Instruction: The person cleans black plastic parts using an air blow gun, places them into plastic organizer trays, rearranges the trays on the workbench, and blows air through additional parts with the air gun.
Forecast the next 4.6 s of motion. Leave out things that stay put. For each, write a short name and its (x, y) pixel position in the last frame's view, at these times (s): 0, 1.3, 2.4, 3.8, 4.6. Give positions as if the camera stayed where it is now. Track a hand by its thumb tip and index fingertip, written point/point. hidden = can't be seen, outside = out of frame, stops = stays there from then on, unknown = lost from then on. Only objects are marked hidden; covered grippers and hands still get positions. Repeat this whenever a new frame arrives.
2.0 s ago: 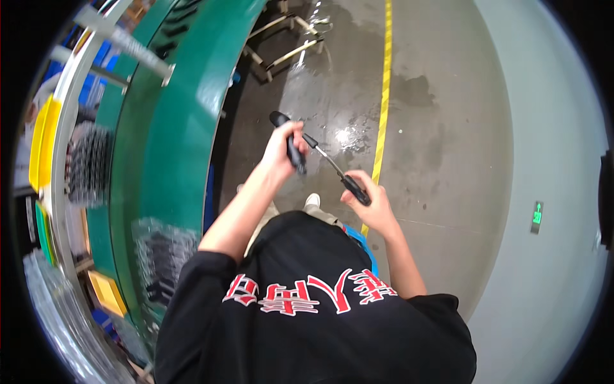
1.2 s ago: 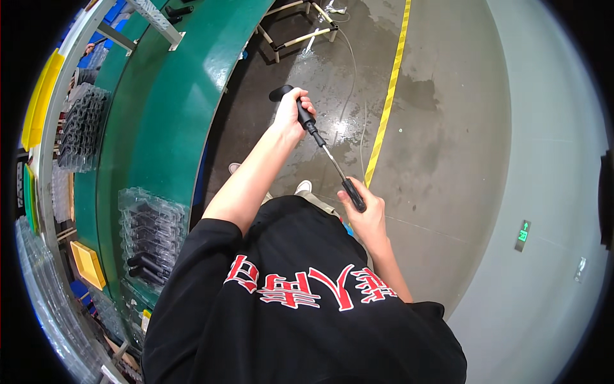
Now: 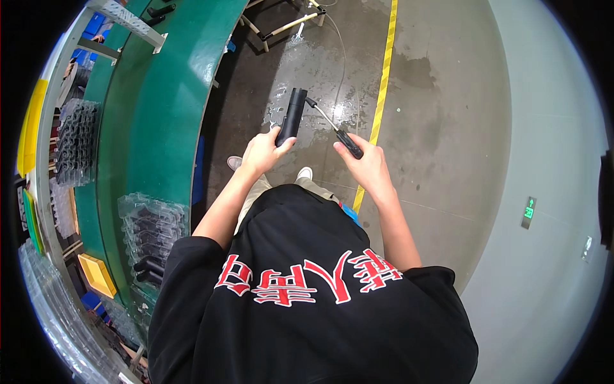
black air blow gun with metal nozzle: (346, 142) (354, 163) (347, 164) (320, 146) (345, 138)
black angled plastic part: (288, 130) (254, 131) (248, 124) (287, 147) (289, 134)
left hand: (291, 142)/(277, 143) (271, 136)/(271, 125) (268, 126)/(269, 118) (303, 157)/(304, 154) (313, 147)/(311, 137)
right hand: (339, 151)/(344, 145) (344, 173)/(346, 159) (340, 173)/(344, 161) (321, 159)/(326, 154) (340, 148)/(343, 142)

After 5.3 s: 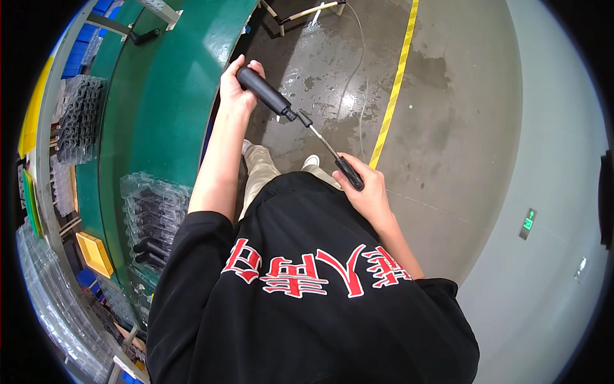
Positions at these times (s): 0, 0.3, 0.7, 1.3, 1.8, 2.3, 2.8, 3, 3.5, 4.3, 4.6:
black air blow gun with metal nozzle: (346, 170) (347, 172) (345, 173) (343, 172) (354, 148) (367, 151) (344, 127) (351, 118) (337, 73) (439, 82) (416, 89)
black angled plastic part: (257, 84) (256, 86) (254, 86) (256, 87) (279, 111) (254, 108) (304, 132) (310, 145) (284, 123) (355, 149) (340, 142)
left hand: (239, 58)/(245, 64) (239, 60)/(245, 66) (238, 61)/(244, 67) (241, 58)/(247, 68) (282, 92)/(287, 111) (266, 117)/(264, 104) (307, 148)/(309, 136) (322, 166)/(323, 160) (295, 162)/(289, 163) (334, 197)/(328, 194) (327, 170)/(317, 164)
right hand: (337, 177)/(341, 158) (338, 180)/(341, 161) (337, 179)/(341, 161) (336, 180)/(341, 166) (345, 157)/(348, 147) (359, 164)/(360, 154) (319, 143)/(323, 119) (317, 144)/(315, 107) (306, 111)/(297, 71) (415, 151)/(387, 90) (380, 129)/(370, 86)

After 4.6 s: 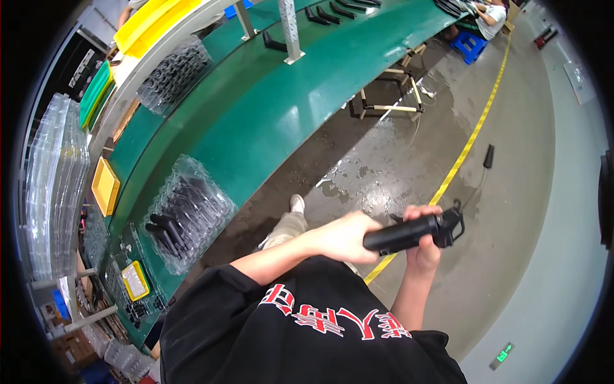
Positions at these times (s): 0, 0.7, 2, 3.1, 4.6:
black air blow gun with metal nozzle: (453, 223) (406, 188) (392, 215) (365, 155) (395, 209)
black angled plastic part: (391, 238) (317, 123) (348, 127) hidden hidden
left hand: (372, 253)/(366, 246) (323, 101)/(327, 117) (356, 116)/(352, 127) (232, 130)/(232, 128) (340, 111)/(339, 117)
right hand: (423, 241)/(426, 210) (395, 183)/(401, 164) (384, 216)/(389, 208) (358, 160)/(363, 158) (389, 214)/(390, 200)

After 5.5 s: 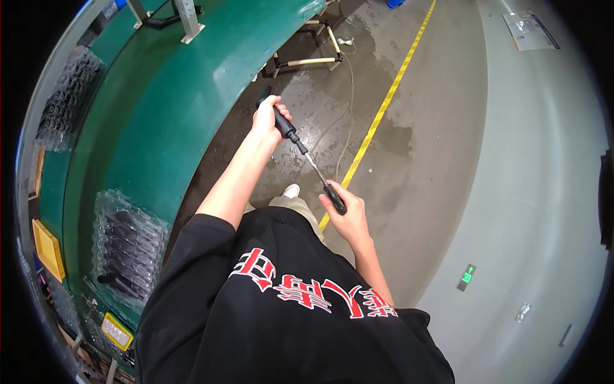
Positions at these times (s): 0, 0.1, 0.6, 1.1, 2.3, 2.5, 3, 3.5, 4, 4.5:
black air blow gun with metal nozzle: (333, 196) (331, 198) (323, 214) (318, 222) (316, 235) (320, 227) (319, 218) (316, 204) (325, 189) (324, 218)
black angled plastic part: (276, 115) (278, 117) (278, 129) (272, 139) (267, 140) (269, 139) (263, 148) (266, 157) (269, 163) (268, 162)
left hand: (278, 97)/(277, 102) (277, 99)/(275, 104) (278, 111)/(277, 115) (274, 122)/(272, 126) (275, 135)/(279, 136) (280, 137)/(284, 139) (275, 150)/(279, 149) (274, 169)/(277, 166) (272, 174)/(271, 171) (271, 174)/(268, 159)
right hand: (326, 199)/(329, 184) (320, 202)/(324, 188) (314, 217)/(319, 205) (310, 227)/(315, 215) (311, 241)/(314, 230) (313, 235)/(316, 224) (312, 226)/(314, 214) (309, 212)/(313, 202) (318, 196)/(322, 189) (317, 225)/(320, 214)

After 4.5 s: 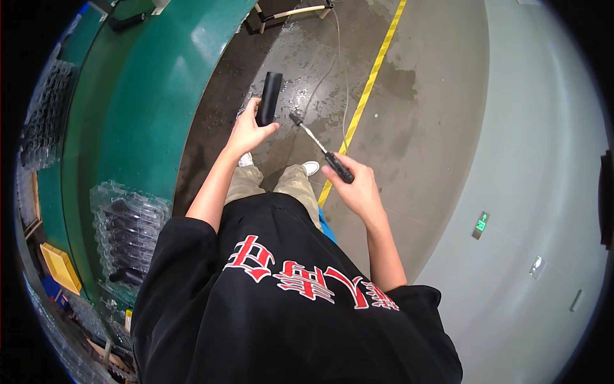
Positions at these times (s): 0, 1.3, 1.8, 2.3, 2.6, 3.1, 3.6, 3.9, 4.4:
black air blow gun with metal nozzle: (336, 165) (331, 165) (342, 154) (340, 158) (348, 167) (358, 147) (374, 163) (385, 175) (370, 158)
black angled plastic part: (266, 112) (240, 107) (260, 102) (315, 114) (323, 119) (333, 109) (312, 135) (299, 152) (335, 126)
left hand: (270, 124)/(265, 110) (242, 116)/(249, 110) (264, 116)/(268, 108) (315, 79)/(318, 87) (276, 42)/(282, 45) (309, 39)/(311, 31) (378, 220)/(390, 223) (269, 61)/(271, 62) (306, 39)/(311, 37)
right hand: (329, 173)/(331, 161) (325, 178)/(327, 173) (328, 168)/(329, 159) (318, 166)/(327, 150) (322, 178)/(320, 161) (339, 148)/(331, 147) (334, 187)/(332, 166) (345, 180)/(367, 154) (341, 165)/(353, 151)

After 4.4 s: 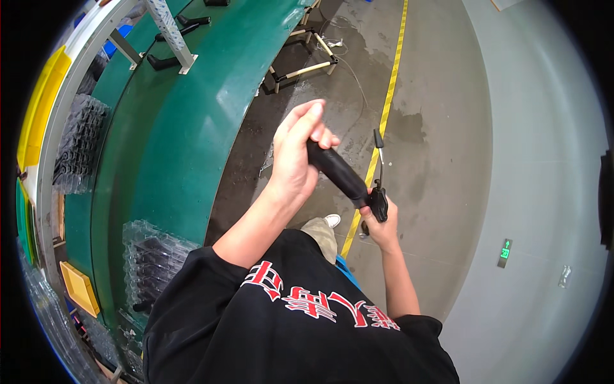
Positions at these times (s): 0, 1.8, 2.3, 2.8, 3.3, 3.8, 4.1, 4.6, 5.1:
black air blow gun with metal nozzle: (378, 201) (346, 229) (345, 224) (350, 218) (356, 206) (366, 193) (367, 208) (356, 224) (381, 194)
black angled plastic part: (342, 176) (293, 144) (309, 171) (305, 174) (308, 180) (308, 184) (309, 179) (306, 175) (324, 205)
left hand: (310, 107)/(315, 104) (300, 136)/(300, 140) (304, 186)/(301, 177) (298, 190)/(295, 181) (295, 193)/(294, 184) (298, 197)/(296, 189) (319, 193)/(312, 190) (315, 188)/(309, 186) (319, 217)/(315, 204)
right hand: (353, 210)/(363, 196) (337, 232)/(342, 223) (337, 229)/(343, 223) (343, 224)/(347, 219) (348, 211)/(354, 211) (360, 198)/(366, 200) (358, 214)/(362, 211) (347, 230)/(352, 220) (360, 199)/(367, 183)

